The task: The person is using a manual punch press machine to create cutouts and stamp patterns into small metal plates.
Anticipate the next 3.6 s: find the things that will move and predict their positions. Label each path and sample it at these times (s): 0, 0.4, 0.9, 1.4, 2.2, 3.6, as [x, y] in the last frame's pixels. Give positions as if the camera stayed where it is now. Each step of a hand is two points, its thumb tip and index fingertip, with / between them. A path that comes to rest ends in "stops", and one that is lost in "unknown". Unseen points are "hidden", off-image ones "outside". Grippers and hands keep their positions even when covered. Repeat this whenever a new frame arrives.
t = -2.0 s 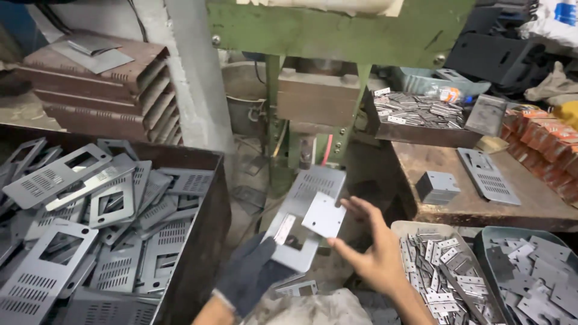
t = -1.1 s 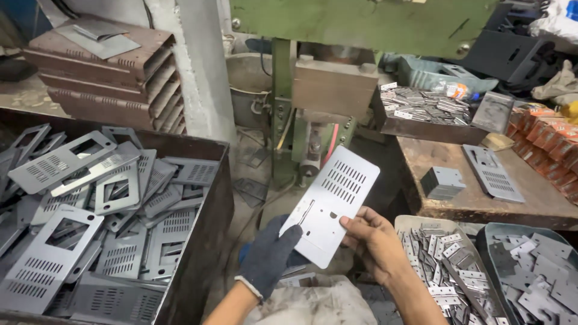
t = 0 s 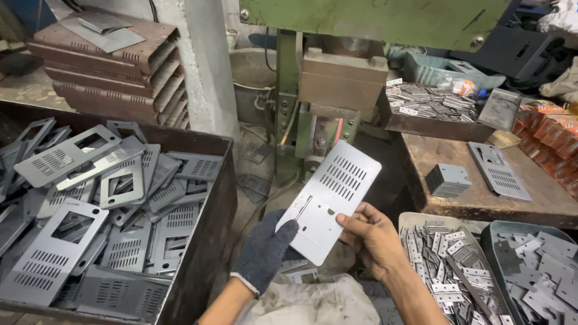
vented grey metal panel: [329, 200] [346, 189] [337, 146] [334, 148] [346, 141] [379, 128]
small square metal plate: [318, 221] [333, 209] [330, 156] [329, 154] [338, 149] [360, 146]
left hand: [293, 224]/[295, 217] [305, 210]/[306, 201] [306, 151]/[311, 154] [302, 146]/[306, 150] [304, 132]/[308, 147] [241, 153]/[246, 156]
right hand: [341, 216]/[346, 210] [359, 204]/[365, 197] [351, 145]/[353, 145] [350, 143]/[350, 142] [358, 137]/[360, 135] [391, 145]/[391, 136]

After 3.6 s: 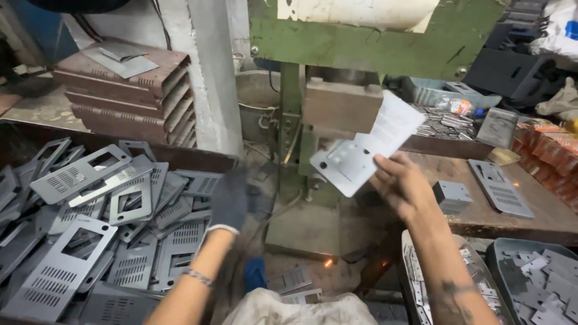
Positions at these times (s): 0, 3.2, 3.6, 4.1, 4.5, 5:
vented grey metal panel: hidden [276, 220] [300, 212] [301, 209] [296, 204] [297, 201]
small metal hinge: hidden hidden [352, 222] [322, 235] [317, 227] [320, 226]
left hand: [239, 173]/[244, 176] [270, 245]/[273, 220] [299, 240]/[300, 217] [298, 240]/[300, 219] [293, 230]/[292, 209] [287, 225]/[293, 213]

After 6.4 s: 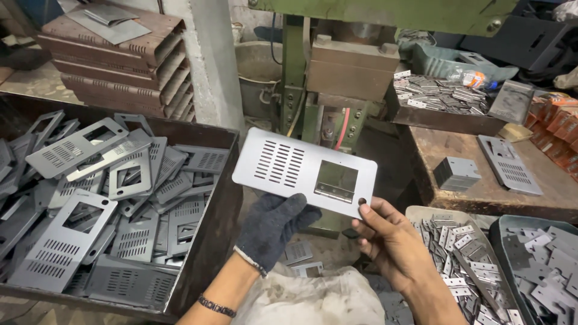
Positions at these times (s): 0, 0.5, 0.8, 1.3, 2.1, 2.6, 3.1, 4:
vented grey metal panel: [305, 172] [306, 172] [305, 170] [304, 128] [303, 117] [305, 113] [318, 119] [305, 111]
small metal hinge: [334, 191] [335, 190] [334, 189] [332, 138] [336, 133] [334, 131] [346, 130] [324, 125]
left hand: [298, 199]/[303, 188] [299, 199]/[304, 187] [298, 195]/[303, 184] [298, 144]/[300, 135] [305, 126]/[304, 121] [297, 118]/[298, 121] [311, 119]/[310, 114] [286, 115]/[289, 119]
right hand: [367, 208]/[365, 206] [368, 205]/[364, 206] [367, 203]/[363, 203] [366, 153]/[365, 153] [364, 131]/[364, 135] [364, 134]/[363, 135] [378, 135]/[377, 138] [353, 130]/[352, 132]

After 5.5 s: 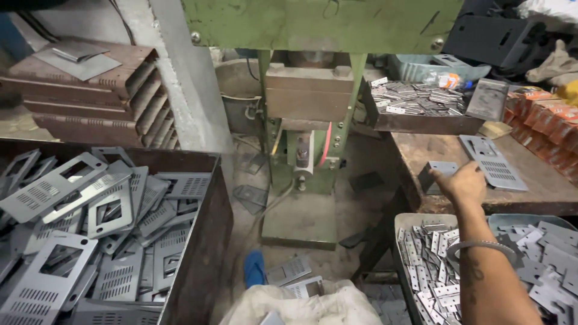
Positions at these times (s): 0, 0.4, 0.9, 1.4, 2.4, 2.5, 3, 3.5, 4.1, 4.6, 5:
vented grey metal panel: hidden hidden [270, 274] [302, 220] [308, 223] [308, 223] [305, 220] [305, 220] [327, 207] [334, 181] [313, 166]
small metal hinge: hidden hidden [245, 301] [284, 238] [287, 239] [287, 237] [282, 234] [282, 232] [305, 222] [315, 189] [296, 170]
small square metal plate: [443, 168] [444, 166] [361, 196] [294, 258] [301, 255] [301, 254] [296, 250] [295, 249] [317, 240] [327, 210] [310, 181]
right hand: [432, 172]/[472, 167] [432, 174]/[466, 169] [371, 212]/[391, 180] [309, 272]/[315, 228] [328, 226]/[325, 223] [326, 228]/[325, 224] [323, 227]/[321, 222] [323, 225]/[322, 221] [346, 215]/[344, 208] [356, 179]/[361, 176] [333, 155]/[335, 154]

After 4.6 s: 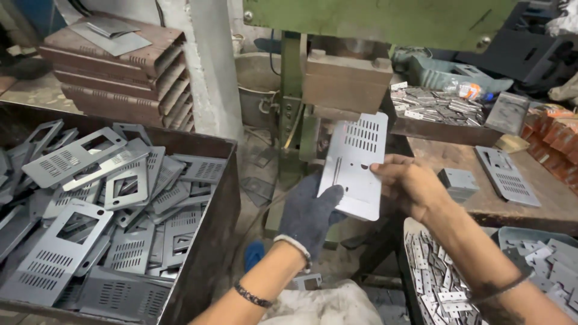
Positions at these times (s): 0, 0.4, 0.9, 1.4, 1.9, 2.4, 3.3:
vented grey metal panel: [355, 166] [336, 150] [334, 146] [334, 150] [336, 146] stops
small metal hinge: [336, 172] [318, 152] [316, 148] [314, 148] [318, 145] stops
small square metal plate: [357, 181] [339, 157] [337, 152] [340, 154] [341, 150] [340, 147] [341, 145]
left hand: [338, 189]/[342, 176] [327, 166]/[327, 157] [323, 161]/[324, 157] [323, 159]/[323, 157] [329, 169]/[326, 162] [328, 163]/[322, 156] [330, 156]/[323, 150]
right hand: [376, 167]/[381, 164] [355, 142]/[357, 141] [349, 137]/[355, 135] [353, 134]/[352, 129] [353, 134]/[354, 134] [357, 128]/[359, 133] [362, 120]/[361, 125]

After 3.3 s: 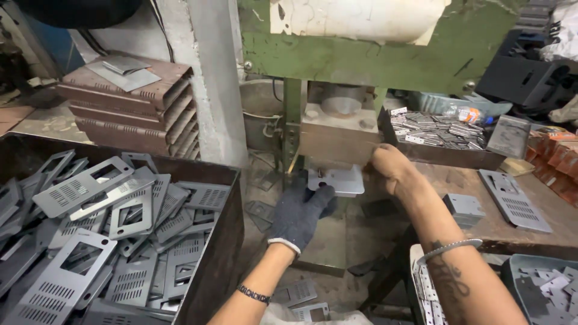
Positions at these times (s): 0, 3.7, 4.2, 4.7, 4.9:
vented grey metal panel: hidden [105, 220] [155, 202] [251, 212] [273, 229]
left hand: [329, 189]/[322, 182] [108, 247]/[118, 215] [164, 229]/[163, 205] [253, 240]/[255, 218] [276, 257]/[279, 237]

